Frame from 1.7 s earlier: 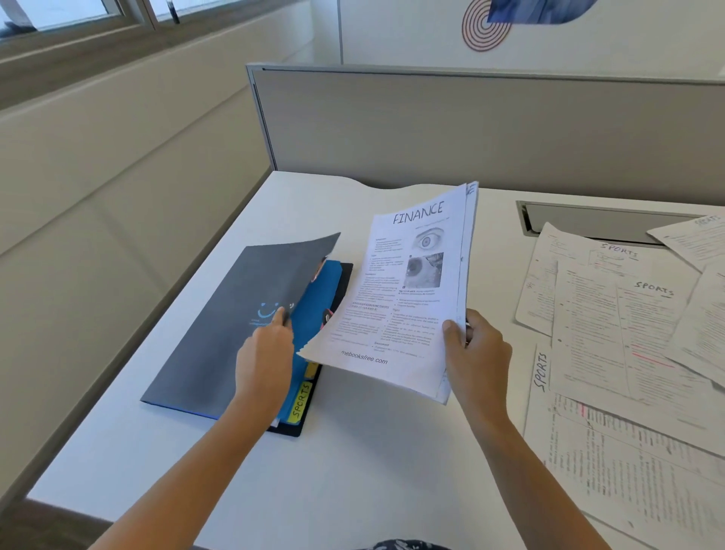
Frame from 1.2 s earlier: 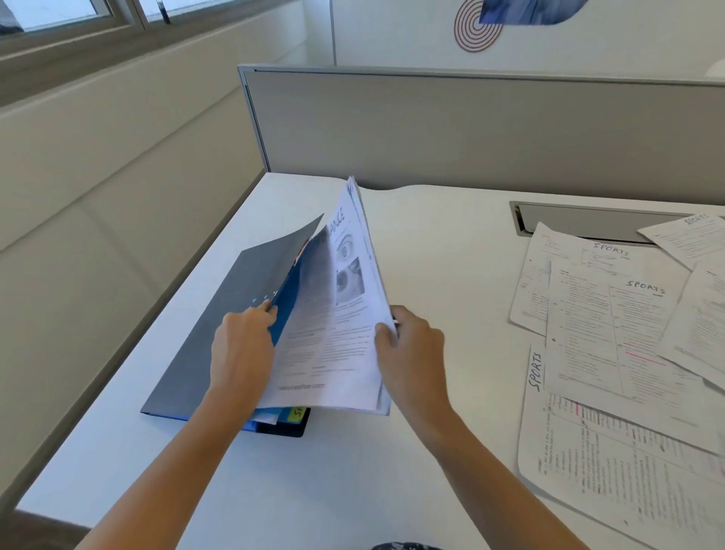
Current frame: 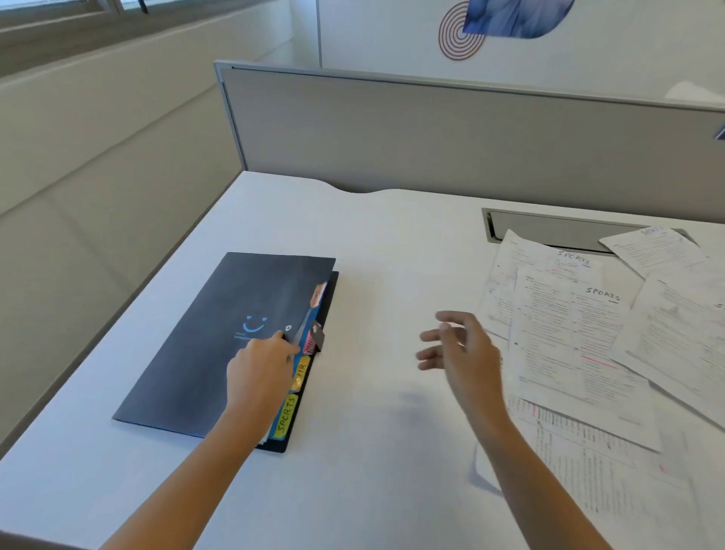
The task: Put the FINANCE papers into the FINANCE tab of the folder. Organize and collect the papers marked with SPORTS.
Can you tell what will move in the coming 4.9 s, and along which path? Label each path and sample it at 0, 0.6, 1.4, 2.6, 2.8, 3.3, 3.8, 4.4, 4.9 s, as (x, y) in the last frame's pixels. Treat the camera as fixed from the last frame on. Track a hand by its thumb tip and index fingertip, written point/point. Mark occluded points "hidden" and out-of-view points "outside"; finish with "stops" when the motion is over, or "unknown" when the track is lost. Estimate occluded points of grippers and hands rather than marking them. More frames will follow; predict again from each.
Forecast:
dark grey tabbed folder: (230, 340) (294, 351) stops
SPORTS sheet with text columns: (575, 346) (575, 346) (541, 339) (401, 365) (417, 373) (388, 386) (386, 364) (399, 355) (428, 337)
SPORTS sheet with tables: (589, 471) (589, 471) (589, 471) (632, 350) (609, 316) (466, 391) (466, 370) (484, 359) (500, 357)
SPORTS sheet with diagrams: (523, 272) (523, 272) (523, 272) (523, 272) (523, 272) (523, 272) (537, 294) (536, 344) (534, 384)
left hand: (280, 345)/(291, 338) (460, 378)/(463, 360) (474, 336)/(502, 360) (369, 367)/(373, 367) (390, 374)/(396, 375) (408, 372)/(412, 384) (412, 375)/(408, 362) (431, 365)/(428, 355) (443, 345)/(437, 339)
right hand: (449, 328)/(437, 321) (635, 397)/(684, 407) (627, 398)/(620, 388) (717, 392)/(706, 393) (682, 369)/(676, 374) (539, 407)/(529, 395) (572, 380)/(576, 348) (615, 396)/(619, 381) (573, 400)/(567, 382)

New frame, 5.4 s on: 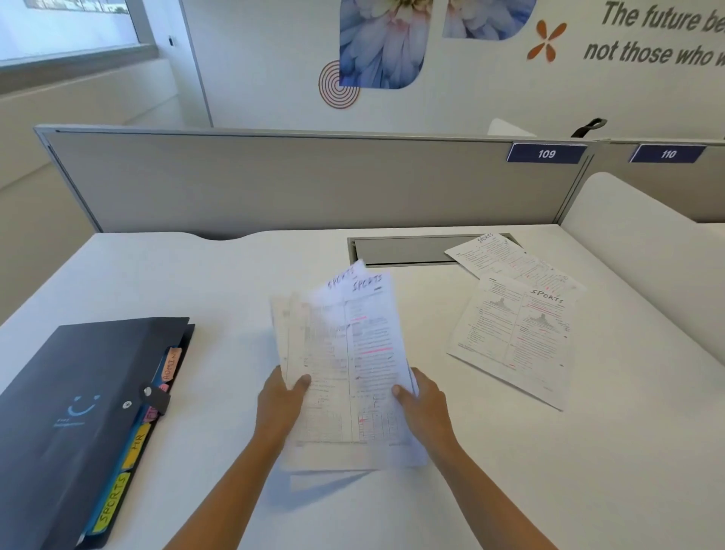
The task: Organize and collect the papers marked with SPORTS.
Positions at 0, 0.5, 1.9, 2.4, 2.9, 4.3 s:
SPORTS sheet with tables: (349, 374) (355, 341) (340, 346) (350, 370) (352, 386) (331, 393)
SPORTS sheet with graphs: (515, 336) (515, 336) (497, 337) (449, 349) stops
SPORTS sheet with pen notes: (507, 261) (507, 261) (507, 261) (507, 261) (502, 276) (482, 311)
left hand: (306, 375)/(299, 367) (288, 308)/(286, 308) (287, 327)/(293, 328) (304, 347)/(309, 344) (308, 366)/(312, 364) (278, 374)/(284, 375)
right hand: (398, 386)/(392, 373) (399, 338)/(413, 321) (488, 373)/(478, 354) (487, 329)/(496, 312) (513, 353)/(518, 337) (525, 352)/(522, 350)

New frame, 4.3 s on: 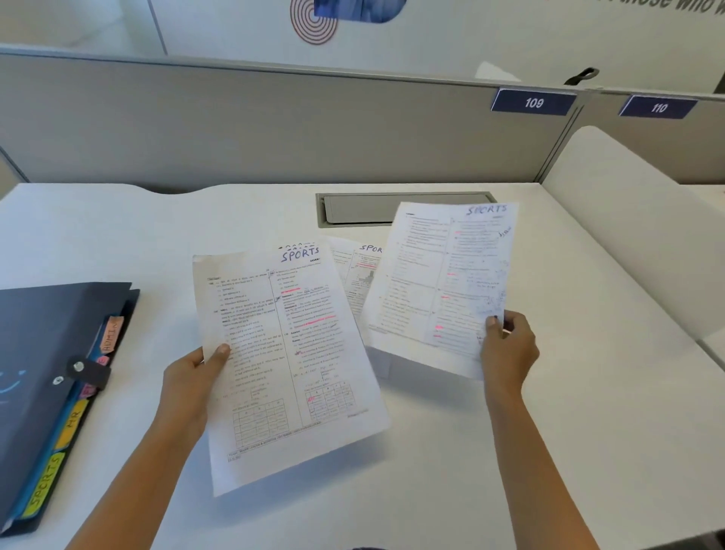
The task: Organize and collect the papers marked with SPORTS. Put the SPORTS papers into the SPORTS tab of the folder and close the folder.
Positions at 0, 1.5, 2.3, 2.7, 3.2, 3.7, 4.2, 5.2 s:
SPORTS sheet with tables: (289, 363) (316, 335) (291, 280) (287, 295) (299, 297) (291, 296) (250, 319) (212, 333)
SPORTS sheet with graphs: (357, 278) (325, 195) hidden hidden hidden hidden hidden hidden
SPORTS sheet with pen notes: (442, 284) (288, 204) hidden hidden hidden hidden hidden hidden
left hand: (228, 346)/(235, 346) (266, 308)/(252, 313) (195, 238)/(214, 257) (184, 270)/(212, 297) (205, 294)/(233, 311) (212, 314)/(204, 356) (156, 349)/(169, 342) (57, 456)/outside
right hand: (493, 319)/(490, 316) (376, 315)/(370, 299) (354, 269)/(364, 261) (363, 287)/(358, 284) (367, 296)/(361, 288) (354, 312)/(344, 299) (329, 343)/(324, 357) (254, 374)/(244, 378)

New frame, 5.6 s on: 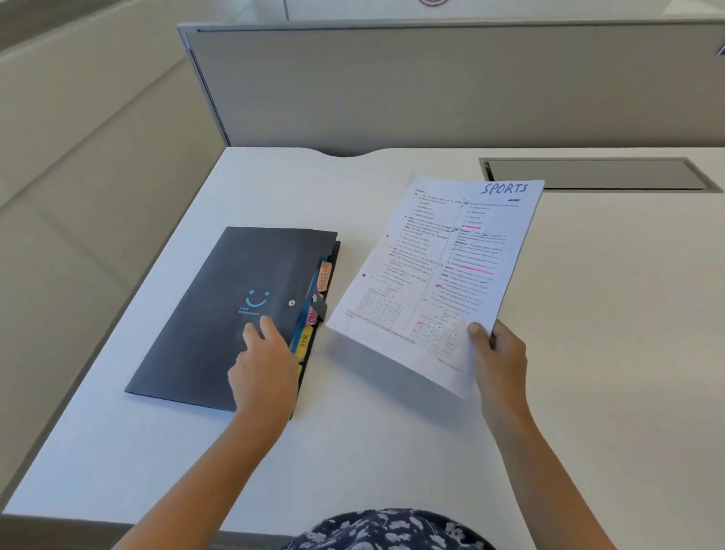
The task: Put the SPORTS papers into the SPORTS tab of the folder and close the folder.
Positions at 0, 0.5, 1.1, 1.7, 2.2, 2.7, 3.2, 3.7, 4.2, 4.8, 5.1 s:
dark grey tabbed folder: (241, 314) (232, 312) (230, 310) (238, 305) (252, 304) (252, 303) (252, 302) (253, 300) (256, 293) (251, 293) (249, 298)
SPORTS sheet with tables: (436, 278) (440, 279) (458, 273) (446, 265) (396, 280) (376, 276) (373, 263) (348, 274) (324, 272) (309, 278) (311, 277)
left hand: (278, 350)/(263, 324) (280, 377)/(272, 331) (242, 374)/(255, 319) (236, 357)/(246, 336) (280, 365)/(279, 324) (277, 358)/(278, 326) (274, 364)/(273, 333) (275, 352)/(276, 326) (277, 349)/(277, 321) (271, 323)/(266, 302) (270, 334)/(271, 298)
right hand: (477, 325)/(465, 327) (483, 326)/(471, 330) (509, 315)/(495, 318) (500, 305)/(488, 312) (454, 290)/(466, 309) (422, 282)/(410, 299) (425, 281)/(425, 304) (395, 289)/(397, 303) (349, 297)/(348, 300) (328, 301)/(330, 295) (313, 303)/(316, 292)

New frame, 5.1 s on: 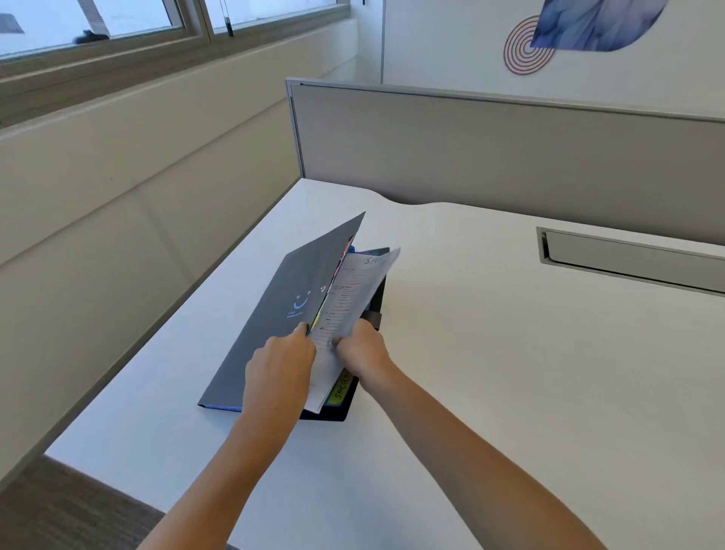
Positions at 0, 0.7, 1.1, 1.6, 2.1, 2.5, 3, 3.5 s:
dark grey tabbed folder: (285, 318) (298, 325) (288, 329) (290, 337) stops
SPORTS sheet with tables: (343, 312) (324, 362) (321, 365) hidden hidden hidden hidden hidden
left hand: (294, 357)/(303, 324) (290, 347)/(304, 323) (292, 350)/(301, 327) (324, 415)/(307, 373) (310, 364)/(303, 349) (316, 364)/(300, 338) stops
right hand: (339, 337)/(345, 326) (325, 317)/(334, 313) (343, 333)/(350, 310) (384, 341)/(384, 332) (354, 339)/(358, 321) (349, 366)/(348, 339) (351, 375)/(352, 353) (369, 355)/(358, 330)

